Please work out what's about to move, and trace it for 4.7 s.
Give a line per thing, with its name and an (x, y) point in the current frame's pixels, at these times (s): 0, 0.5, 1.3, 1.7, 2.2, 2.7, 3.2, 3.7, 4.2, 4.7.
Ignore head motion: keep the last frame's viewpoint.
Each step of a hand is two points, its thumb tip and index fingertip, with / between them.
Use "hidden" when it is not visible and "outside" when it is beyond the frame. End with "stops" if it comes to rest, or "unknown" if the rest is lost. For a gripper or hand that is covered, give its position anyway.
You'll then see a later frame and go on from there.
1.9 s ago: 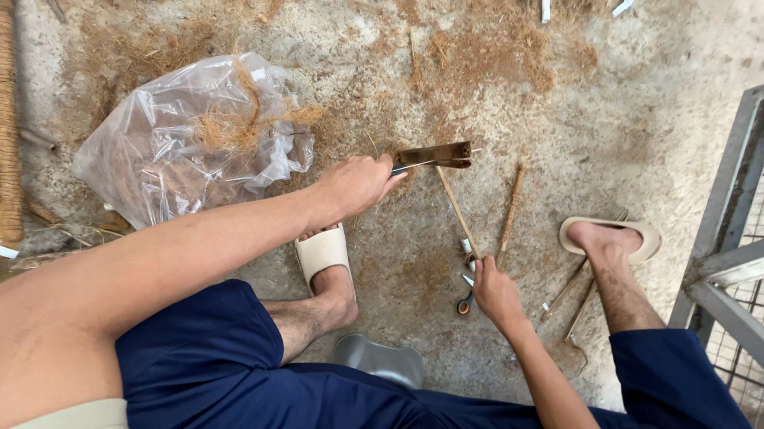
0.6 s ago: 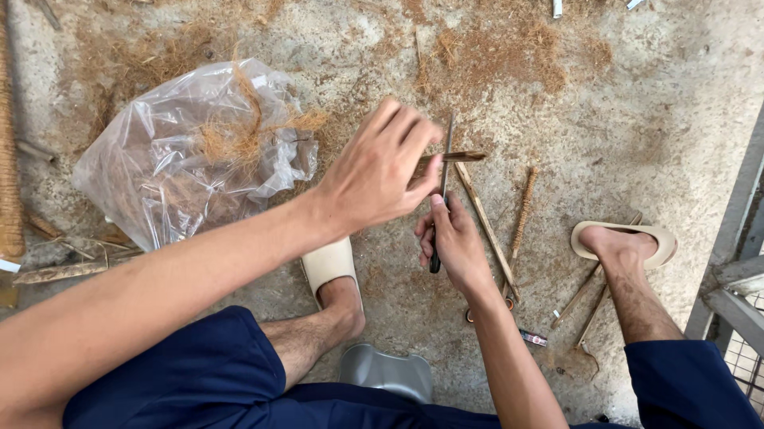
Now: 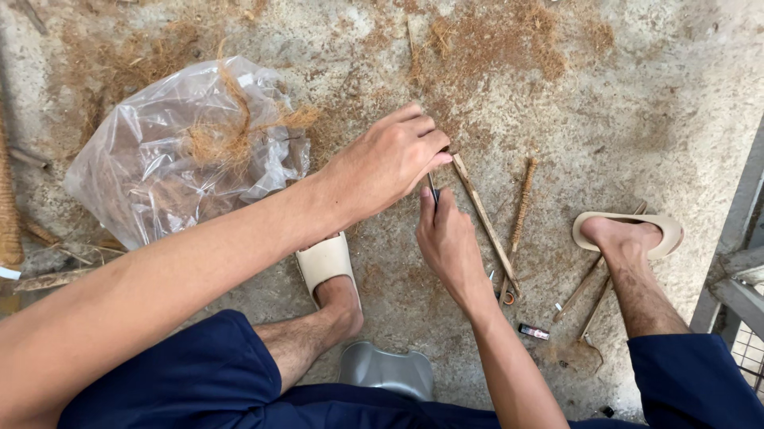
black-handled knife: (432, 186) (424, 179) (424, 185) (425, 177) (433, 175) (422, 172) (432, 175) (415, 178) (422, 179) (441, 187)
flat dark bamboo strip: (444, 150) (431, 142) (416, 161) (428, 143) (425, 156) (415, 143) (422, 148) (404, 151) (410, 151) (443, 170)
left hand: (443, 164)/(433, 147) (442, 156)/(439, 146) (424, 162)/(419, 154) (437, 151)/(429, 144) (432, 163)/(423, 157) (423, 148)/(416, 143) (427, 149)/(416, 147) (423, 154)/(414, 147) (426, 153)/(417, 144) (442, 156)/(432, 151)
right hand: (425, 193)/(435, 211) (418, 189)/(423, 200) (421, 189)/(435, 204) (418, 179)/(423, 188) (429, 180)/(446, 196) (412, 182)/(424, 185) (429, 180)/(444, 197) (412, 192)/(425, 192) (418, 193)/(429, 210) (438, 187)/(455, 197)

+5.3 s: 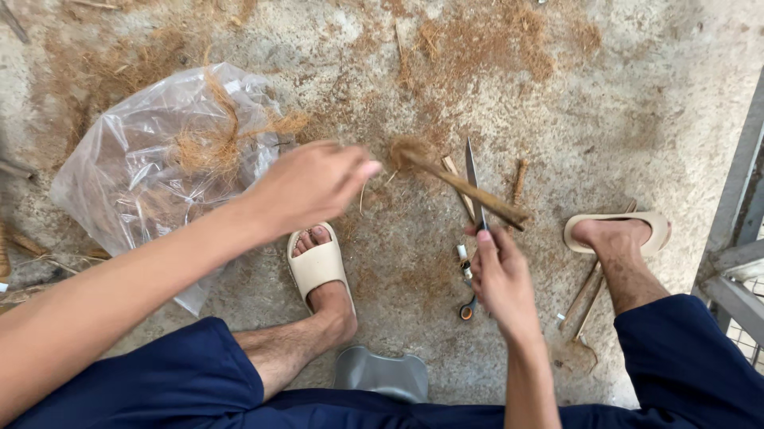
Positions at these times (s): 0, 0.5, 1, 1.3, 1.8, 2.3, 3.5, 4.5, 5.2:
black-handled knife: (475, 200) (449, 248) (474, 216) (475, 216) (461, 232) (414, 229) (404, 202) (408, 219) (396, 205)
flat dark bamboo strip: (463, 186) (440, 213) (498, 227) (526, 181) (527, 184) (432, 212) (409, 226) (419, 235) (413, 221)
left hand: (378, 171)/(366, 173) (68, 339)/(110, 306) (475, 351)/(431, 295) (452, 277)/(458, 296) (429, 271)/(430, 298) (342, 212)/(342, 224) (426, 192)/(410, 145) (457, 152)/(415, 207) (437, 148)/(414, 201)
right hand: (483, 237)/(465, 237) (448, 249)/(435, 258) (474, 257)/(450, 269) (484, 259)/(458, 268) (475, 259)/(457, 274) (418, 258)/(412, 271) (406, 237)/(416, 242) (401, 238)/(413, 237) (400, 232)/(403, 233)

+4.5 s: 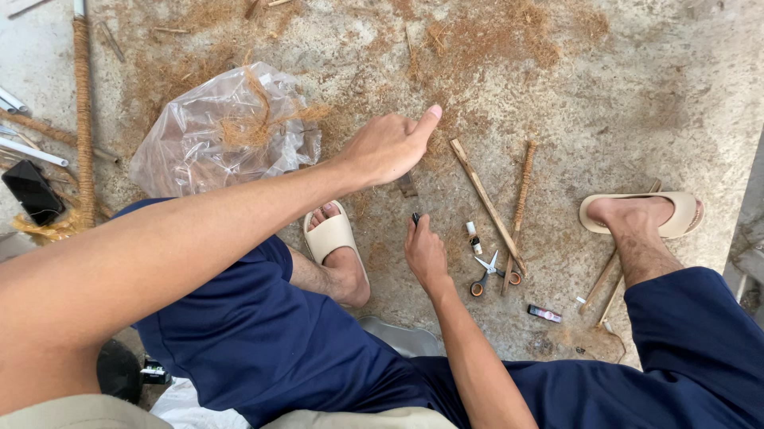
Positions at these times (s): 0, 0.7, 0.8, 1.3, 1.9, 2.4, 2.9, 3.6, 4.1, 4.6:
black-handled knife: (414, 205) (406, 197) (406, 199) (407, 210) (399, 194) (405, 209) (420, 205) (420, 215) stops
flat dark bamboo strip: (406, 182) (405, 180) (406, 181) (399, 178) (385, 176) (395, 196) (411, 188) hidden hidden hidden
left hand: (432, 111)/(401, 159) (420, 114)/(407, 164) (424, 117)/(409, 164) (419, 124)/(401, 152) (425, 105)/(390, 148) (431, 148)/(405, 155) (447, 142)/(419, 149) (472, 167)/(449, 178) (469, 162)/(454, 175) (468, 167)/(459, 163)
right hand: (408, 220)/(420, 222) (410, 221)/(414, 224) (413, 222)/(414, 226) (405, 221)/(415, 218) (397, 206)/(406, 206) (416, 217)/(427, 216) (418, 219)/(432, 222) (413, 228)/(426, 228) (417, 232)/(428, 228) (420, 225)/(434, 229)

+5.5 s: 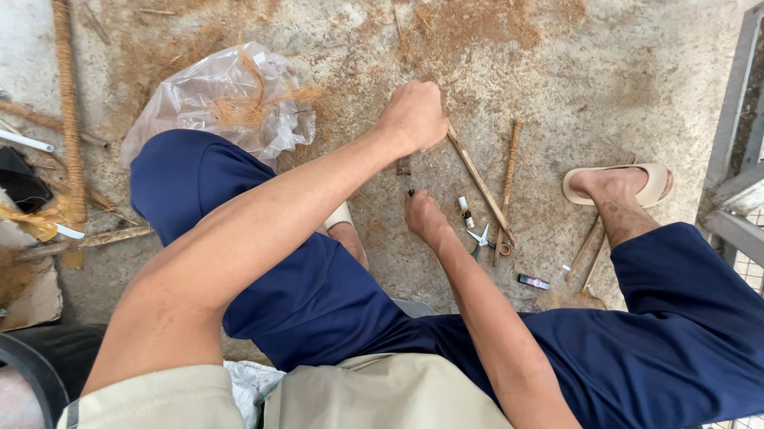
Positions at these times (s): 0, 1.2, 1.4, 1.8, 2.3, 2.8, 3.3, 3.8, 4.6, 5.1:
black-handled knife: (409, 187) (418, 179) (411, 191) (406, 183) (404, 192) (412, 196) (399, 183) (396, 147) (434, 80) (445, 80)
flat dark bamboo strip: (403, 164) hidden hidden hidden (409, 159) (405, 144) (401, 127) (299, 110) (404, 43) (374, 10)
left hand: (422, 115)/(426, 128) (461, 125)/(448, 131) (453, 124)/(445, 137) (453, 115)/(437, 134) (450, 103)/(442, 122) (476, 101)/(465, 121) (460, 35)/(453, 56) outside (424, 41)/(424, 40) (387, 29)/(399, 1)
right hand: (407, 199)/(419, 205) (405, 215)/(413, 218) (412, 202)/(421, 210) (407, 191)/(409, 211) (400, 202)/(396, 216) (409, 191)/(411, 202) (400, 188)/(399, 204) (390, 158)/(394, 169) (422, 141)/(428, 132) (455, 150)/(435, 147)

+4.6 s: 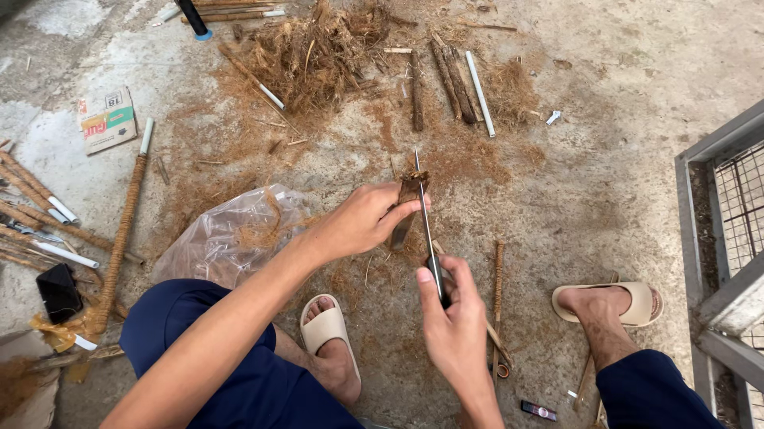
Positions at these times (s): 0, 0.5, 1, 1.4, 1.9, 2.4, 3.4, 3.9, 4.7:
black-handled knife: (427, 232) (434, 234) (506, 232) (504, 222) (504, 214) (484, 213) (443, 208) (452, 212) (449, 227)
flat dark bamboo strip: (407, 209) (389, 187) (366, 189) (392, 252) (405, 282) (429, 274) (414, 266) (420, 269) (409, 272)
left hand: (420, 209)/(422, 206) (397, 198)/(406, 181) (382, 187)/(385, 183) (411, 234)/(409, 247) (430, 274)/(416, 255) (170, 220)/(150, 192) (221, 221)/(207, 213) (306, 211)/(292, 204) (418, 263)/(424, 247)
right hand: (419, 274)/(424, 267) (442, 282)/(429, 279) (489, 277)/(477, 268) (450, 260)/(464, 263) (436, 257)/(459, 264) (441, 250)/(461, 264) (417, 241)/(436, 261) (426, 248)/(440, 260) (424, 263)/(431, 263)

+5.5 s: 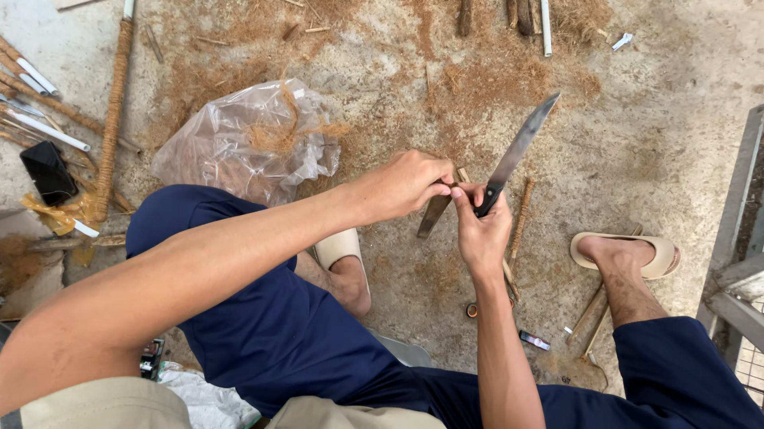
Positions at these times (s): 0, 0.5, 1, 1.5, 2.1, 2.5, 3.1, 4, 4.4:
black-handled knife: (514, 155) (523, 156) (526, 159) (508, 171) (465, 213) (442, 209) (440, 209) (438, 202) (442, 202)
flat dark bamboo strip: (434, 210) (439, 215) (440, 215) (438, 218) (418, 190) stops
left hand: (448, 193)/(442, 185) (457, 196)/(449, 190) (454, 197)/(450, 190) (448, 198)/(445, 190) (415, 151)/(411, 153) (414, 145)/(412, 143) (414, 147)/(415, 139) (418, 149)/(416, 142) (423, 155)/(421, 152)
right hand: (457, 192)/(472, 203) (461, 190)/(473, 201) (463, 194)/(480, 206) (456, 200)/(469, 213) (466, 224)/(470, 248) (447, 228)/(458, 257) (447, 227)/(452, 250) (445, 226)/(452, 252) (452, 227)/(458, 259)

